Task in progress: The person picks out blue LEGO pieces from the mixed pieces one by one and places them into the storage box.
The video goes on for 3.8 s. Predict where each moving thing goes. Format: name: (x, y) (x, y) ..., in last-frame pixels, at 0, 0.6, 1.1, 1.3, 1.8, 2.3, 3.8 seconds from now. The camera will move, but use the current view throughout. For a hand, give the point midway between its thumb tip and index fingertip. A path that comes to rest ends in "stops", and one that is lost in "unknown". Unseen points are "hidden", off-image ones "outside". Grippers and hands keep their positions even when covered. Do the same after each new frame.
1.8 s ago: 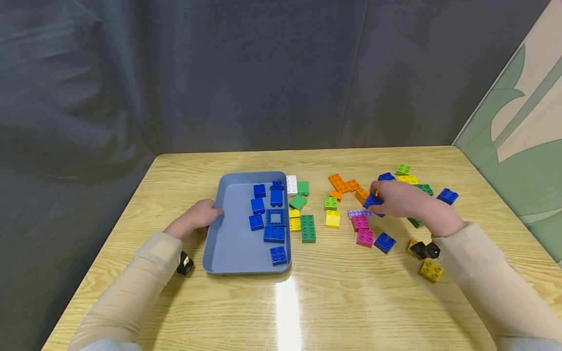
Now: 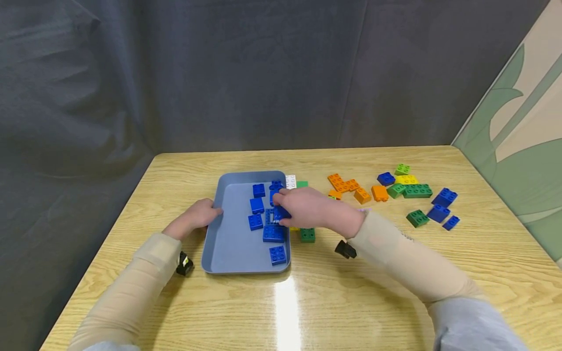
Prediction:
blue 2x3 LEGO brick: (280, 213) (250, 234) (243, 245) (246, 247) (250, 244) stops
right hand: (284, 216) (256, 236) (248, 248) (250, 248) (255, 245) (257, 242) (340, 178)

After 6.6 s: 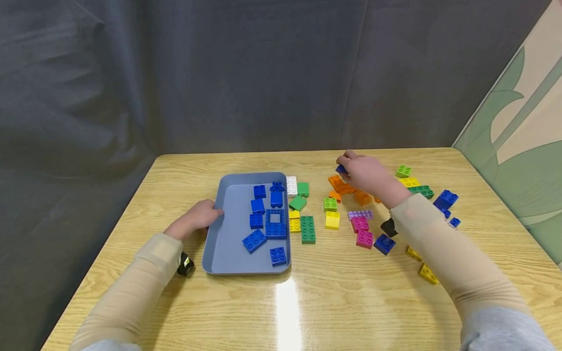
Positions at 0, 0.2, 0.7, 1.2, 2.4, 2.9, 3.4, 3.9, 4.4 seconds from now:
blue 2x2 LEGO brick: (342, 171) (328, 174) (306, 186) (276, 215) (257, 260) stops
right hand: (346, 171) (332, 176) (308, 190) (279, 218) (259, 262) (259, 264) (267, 257) (294, 232) (337, 216)

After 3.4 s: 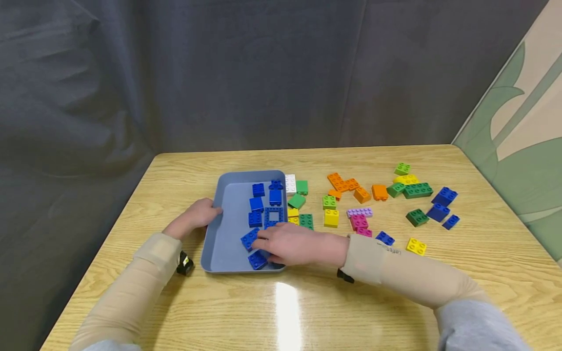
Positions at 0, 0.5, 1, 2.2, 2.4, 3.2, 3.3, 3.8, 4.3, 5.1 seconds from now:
blue 2x2 LEGO brick: (385, 240) (385, 240) (385, 240) (385, 240) (382, 239) (385, 236) (385, 232) (371, 206) (335, 190) (277, 186)
right hand: (266, 256) (293, 230) (335, 215) (379, 230) (380, 237) (385, 241) (385, 237) (372, 211) (337, 192) (279, 188)

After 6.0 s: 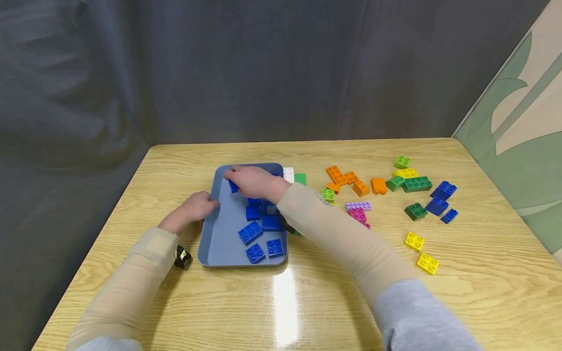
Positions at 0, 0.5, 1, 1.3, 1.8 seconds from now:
blue 2x2 LEGO brick: (234, 186) (237, 196) stops
right hand: (237, 185) (240, 194) (243, 186) (259, 177) (293, 175)

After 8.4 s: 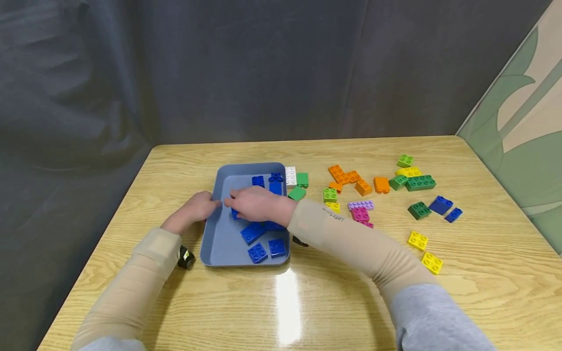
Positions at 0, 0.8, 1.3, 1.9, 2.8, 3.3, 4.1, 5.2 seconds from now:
smooth blue LEGO piece: (441, 205) (441, 205) (441, 205) (441, 205) (441, 205) (441, 205) (440, 203) (406, 181)
right hand: (237, 212) (242, 207) (270, 190) (336, 185) (431, 186) (445, 199) (444, 203) (410, 183)

